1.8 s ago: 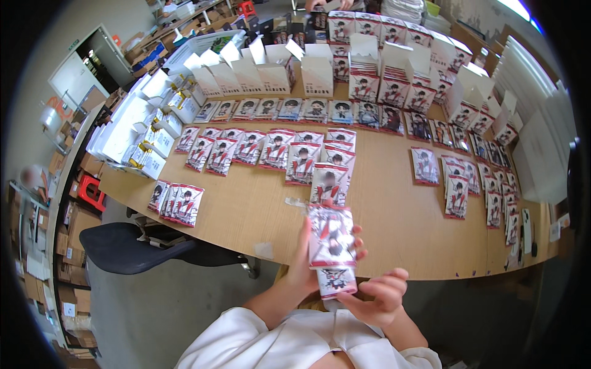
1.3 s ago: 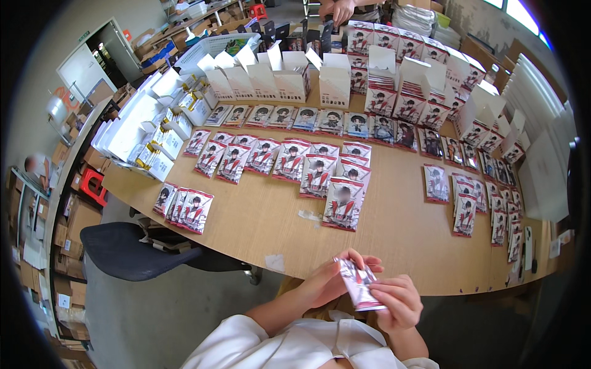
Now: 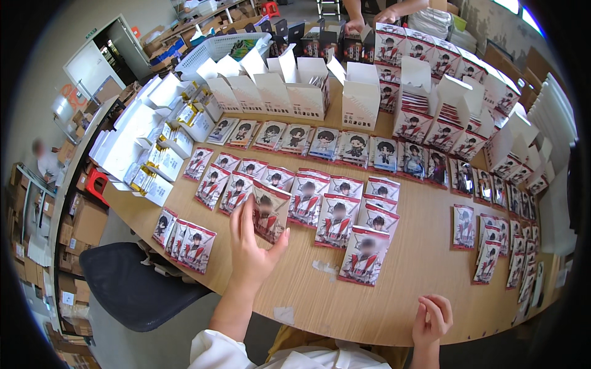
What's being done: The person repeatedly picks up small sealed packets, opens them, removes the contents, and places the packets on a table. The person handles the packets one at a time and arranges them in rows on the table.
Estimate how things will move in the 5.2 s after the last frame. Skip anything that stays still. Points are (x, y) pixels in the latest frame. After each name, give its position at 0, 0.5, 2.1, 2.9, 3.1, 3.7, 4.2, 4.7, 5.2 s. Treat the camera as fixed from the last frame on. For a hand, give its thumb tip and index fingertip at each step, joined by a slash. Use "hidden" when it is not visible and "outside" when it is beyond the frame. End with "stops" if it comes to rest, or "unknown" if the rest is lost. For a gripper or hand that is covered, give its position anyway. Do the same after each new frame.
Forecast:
red and white character packet: (270, 212) (280, 225) (231, 208) stops
small red and white character box: (468, 71) (468, 71) (468, 71) (468, 71) (468, 71) (468, 71) (468, 71) (468, 71) (492, 77)
left hand: (285, 233)/(248, 197) (293, 243)/(261, 207) (242, 219)/(216, 195) (251, 209)/(249, 204) (263, 205)/(262, 202) (241, 235)/(242, 233) (314, 209)/(311, 208) (304, 191)/(303, 190) (298, 186)/(295, 183)
right hand: (421, 304)/(422, 299) (424, 299)/(424, 294) (421, 301)/(421, 300) (435, 313)/(437, 314) (437, 305)/(439, 304) (474, 283)/(477, 277) (514, 222)/(515, 211) (500, 100)/(489, 66) (497, 100)/(486, 75)

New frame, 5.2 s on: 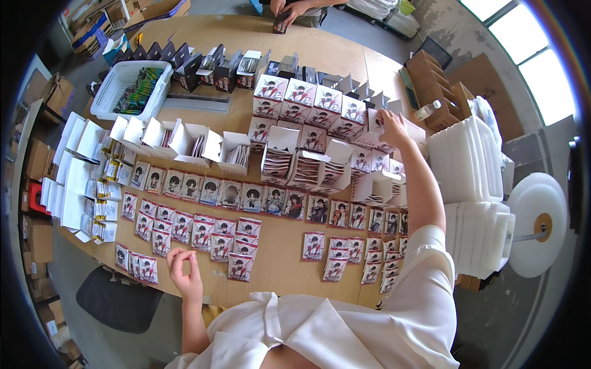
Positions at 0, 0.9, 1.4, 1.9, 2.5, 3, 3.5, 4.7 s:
small red and white character box: (378, 127) (310, 296) (298, 298) (293, 298) (295, 291) (295, 287) (294, 293) (293, 295)
left hand: (193, 255)/(191, 254) (280, 291)/(281, 277) (285, 299)/(289, 287) (282, 304)/(291, 286) (288, 301)/(296, 283) (289, 300)/(297, 274) (288, 303)/(297, 281) (284, 304)/(297, 286)
right hand: (382, 139)/(380, 113) (310, 307)/(323, 289) (295, 312)/(316, 295) (296, 313)/(300, 296) (291, 304)/(299, 283) (297, 296)/(309, 277) (297, 297)/(304, 282) (304, 298)/(310, 279)

